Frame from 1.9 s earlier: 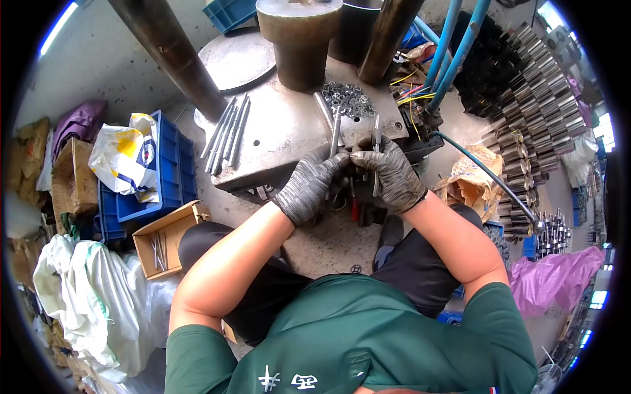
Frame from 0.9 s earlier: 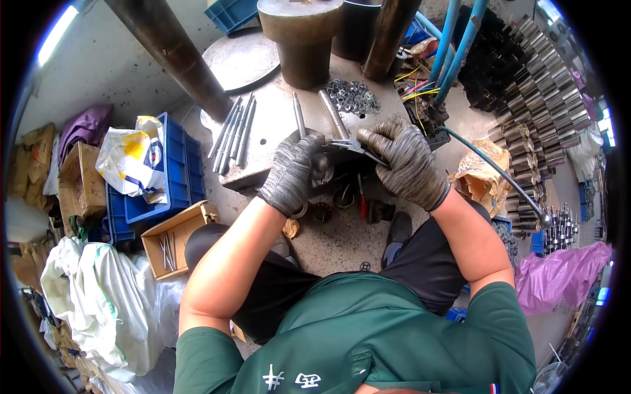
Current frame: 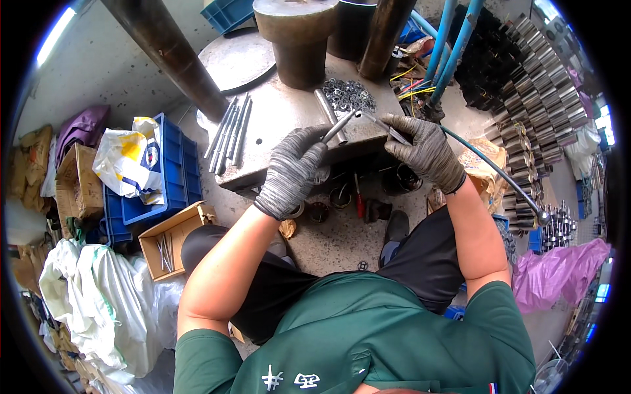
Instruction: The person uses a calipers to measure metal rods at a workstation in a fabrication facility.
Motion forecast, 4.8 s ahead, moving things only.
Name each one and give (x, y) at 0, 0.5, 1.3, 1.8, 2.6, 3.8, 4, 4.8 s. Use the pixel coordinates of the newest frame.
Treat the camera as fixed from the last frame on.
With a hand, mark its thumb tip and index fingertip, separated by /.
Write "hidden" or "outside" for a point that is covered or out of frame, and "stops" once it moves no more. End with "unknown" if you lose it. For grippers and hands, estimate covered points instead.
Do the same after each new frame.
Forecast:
silver circlip pliers: (388, 129) (377, 158) (376, 165) (366, 163) (366, 130) (411, 120) (408, 136) (415, 167)
stepped steel rod: (333, 132) (344, 151) (343, 162) (328, 156) hidden hidden hidden hidden
bunch of steel rods: (229, 133) (229, 133) (229, 133) (229, 133) (255, 130) (236, 104) (222, 110) (177, 224)
left hand: (321, 144)/(327, 131) (334, 151)/(343, 150) (336, 160)/(348, 158) (328, 155)/(338, 152) (256, 140)/(254, 115) (253, 86)/(243, 80) (236, 99)/(227, 95) (183, 228)/(178, 224)
right hand: (391, 145)/(383, 118) (386, 178)/(370, 148) (388, 181)/(370, 154) (381, 189)/(354, 168) (387, 158)/(371, 139) (412, 143)/(401, 129) (407, 163)/(396, 148) (414, 182)/(406, 169)

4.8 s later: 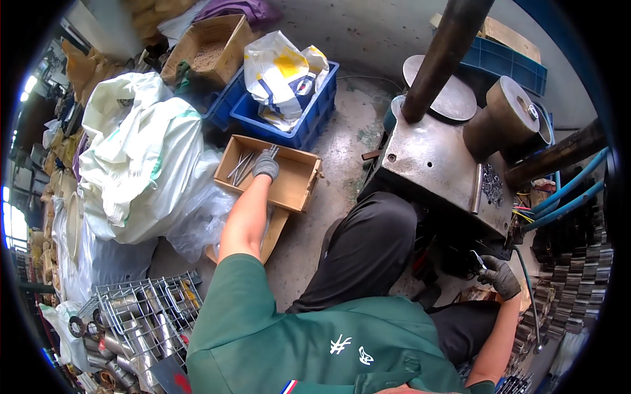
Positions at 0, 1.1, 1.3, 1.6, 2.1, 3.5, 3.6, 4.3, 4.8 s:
silver circlip pliers: (480, 261) (502, 229) (504, 221) (505, 194) (510, 206) (506, 212) stops
bunch of steel rods: (270, 155) (223, 163) (232, 161) hidden hidden hidden hidden hidden hidden
left hand: (270, 162)/(268, 155) (240, 163)/(234, 154) (247, 155)/(240, 148) (319, 137)/(319, 134) (437, 172)/(436, 161) (424, 144)/(418, 143) (424, 144)/(419, 142) (423, 150)/(422, 149) (428, 153)/(425, 152)
right hand: (481, 270)/(479, 258) (502, 254)/(506, 229) (496, 232)/(505, 212) (495, 196)/(507, 188) (503, 208)/(504, 198) (446, 313)/(454, 330) (446, 314)/(454, 330) (445, 315)/(455, 335) (442, 316)/(450, 330)

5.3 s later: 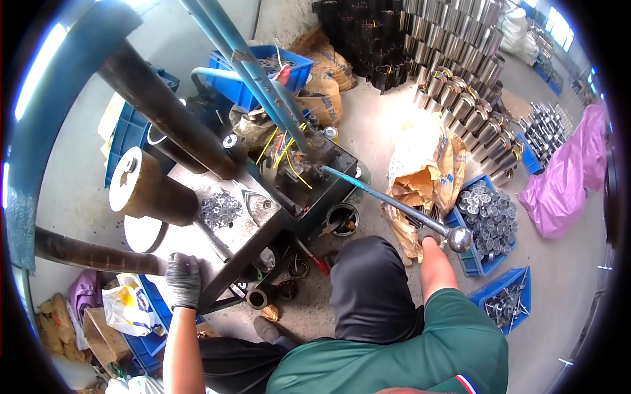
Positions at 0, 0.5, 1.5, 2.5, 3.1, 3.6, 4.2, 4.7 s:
silver circlip pliers: (250, 203) (250, 203) (250, 203) (250, 203) (250, 203) (260, 185) (248, 172) (256, 207)
bunch of steel rods: (426, 223) (438, 225) (150, 275) (175, 268) (158, 265) stops
stepped steel rod: hidden hidden hidden hidden hidden (177, 252) (165, 260) (175, 248)
left hand: (193, 257)/(189, 261) (200, 250)/(195, 255) (129, 260)/(137, 242) (192, 229)/(191, 219) (183, 248)/(176, 243) (180, 257)/(171, 250) (160, 255)/(165, 241) (174, 247)/(175, 235)
right hand: (418, 235)/(430, 228) (431, 226)/(435, 213) (181, 252)/(179, 246) (189, 224)/(198, 208) (255, 180)/(249, 172) (253, 179)/(261, 163) (251, 152)/(245, 153) (266, 208)/(258, 199)

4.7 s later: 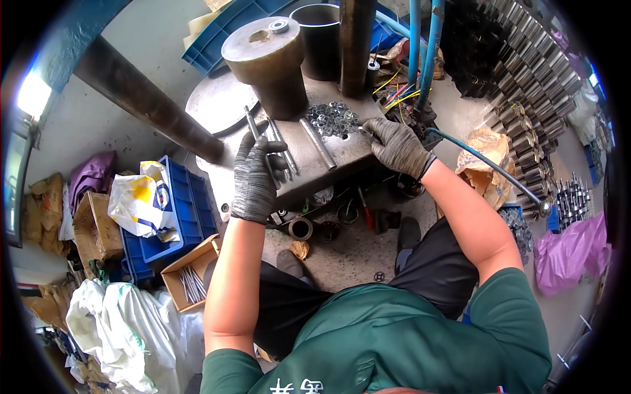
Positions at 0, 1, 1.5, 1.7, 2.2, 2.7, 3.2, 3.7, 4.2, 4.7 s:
silver circlip pliers: (371, 132) (378, 117) (385, 123) (385, 122) (381, 125) (367, 158) (339, 158) (338, 160) (348, 149) (367, 157)
stepped steel rod: (259, 141) (263, 133) (277, 128) (289, 127) (298, 127) (318, 133) (283, 148) (283, 153) (292, 142) (323, 154)
left hand: (263, 138)/(263, 127) (270, 138)/(273, 128) (289, 138)/(293, 132) (302, 140)/(305, 133) (315, 141)/(315, 136) (332, 152)/(328, 142) (299, 148)/(299, 149) (295, 151)/(295, 156) (293, 149)/(304, 154) (318, 169)/(318, 155)
right hand: (374, 139)/(368, 128) (367, 116)/(371, 105) (370, 109)/(375, 102) (369, 109)/(373, 102) (365, 112)/(366, 105) (349, 137)/(348, 134) (362, 174)/(341, 140) (365, 167)/(338, 143) (369, 158)/(348, 136) (381, 173)/(359, 145)

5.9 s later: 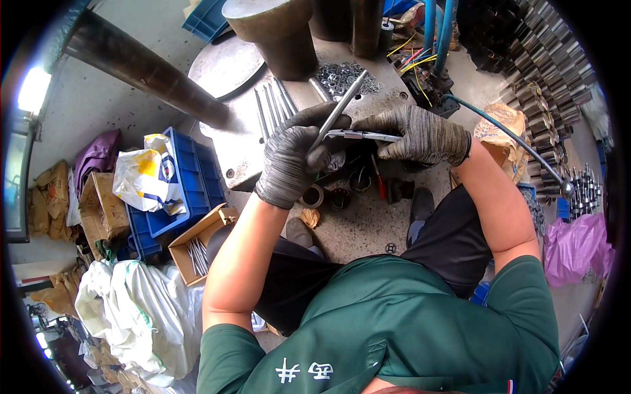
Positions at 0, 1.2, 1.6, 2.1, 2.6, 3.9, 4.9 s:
silver circlip pliers: (363, 135) (391, 106) (388, 120) (392, 103) (365, 106) (389, 90) (381, 130)
stepped steel rod: (337, 112) (237, 90) (256, 104) (323, 110) (283, 106) (297, 110) (331, 131)
left hand: (314, 130)/(332, 109) (280, 111)/(287, 94) (298, 121)/(303, 105) (354, 127)/(353, 121) (323, 110)/(326, 113) (313, 118)/(322, 105) (338, 128)/(344, 125)
right hand: (384, 156)/(356, 126) (401, 111)/(391, 96) (394, 116)/(390, 109) (368, 124)/(367, 115) (362, 138)/(358, 89) (392, 104)/(381, 77) (396, 146)/(373, 119)

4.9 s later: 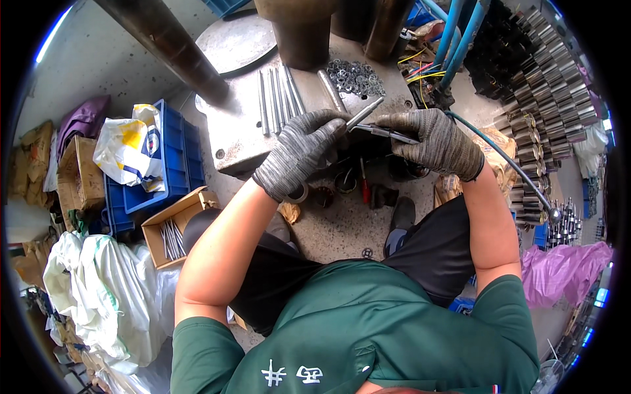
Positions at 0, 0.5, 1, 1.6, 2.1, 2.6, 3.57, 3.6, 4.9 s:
silver circlip pliers: (385, 133) (381, 136) (409, 88) (380, 87) (400, 65) (395, 65) (379, 85) (379, 85) (352, 117)
stepped steel rod: (355, 120) (344, 127) (238, 103) (219, 117) stops
stepped steel rod: (263, 102) (263, 102) (263, 102) (263, 102) (253, 98) (237, 91) (318, 94) (319, 93) (287, 91)
left hand: (344, 124)/(349, 122) (333, 119)/(350, 119) (236, 115)/(239, 96) (259, 107)/(249, 97) (255, 109)/(248, 90) (237, 87)/(246, 75) (346, 111)/(343, 111) (347, 112)/(344, 111) (310, 104)/(310, 108)
right hand: (398, 151)/(378, 121) (389, 155)/(370, 123) (400, 108)/(397, 94) (377, 94)/(383, 81) (390, 79)/(396, 68) (394, 80)/(395, 68) (358, 110)/(359, 89) (357, 110)/(359, 90) (380, 130)/(356, 101)

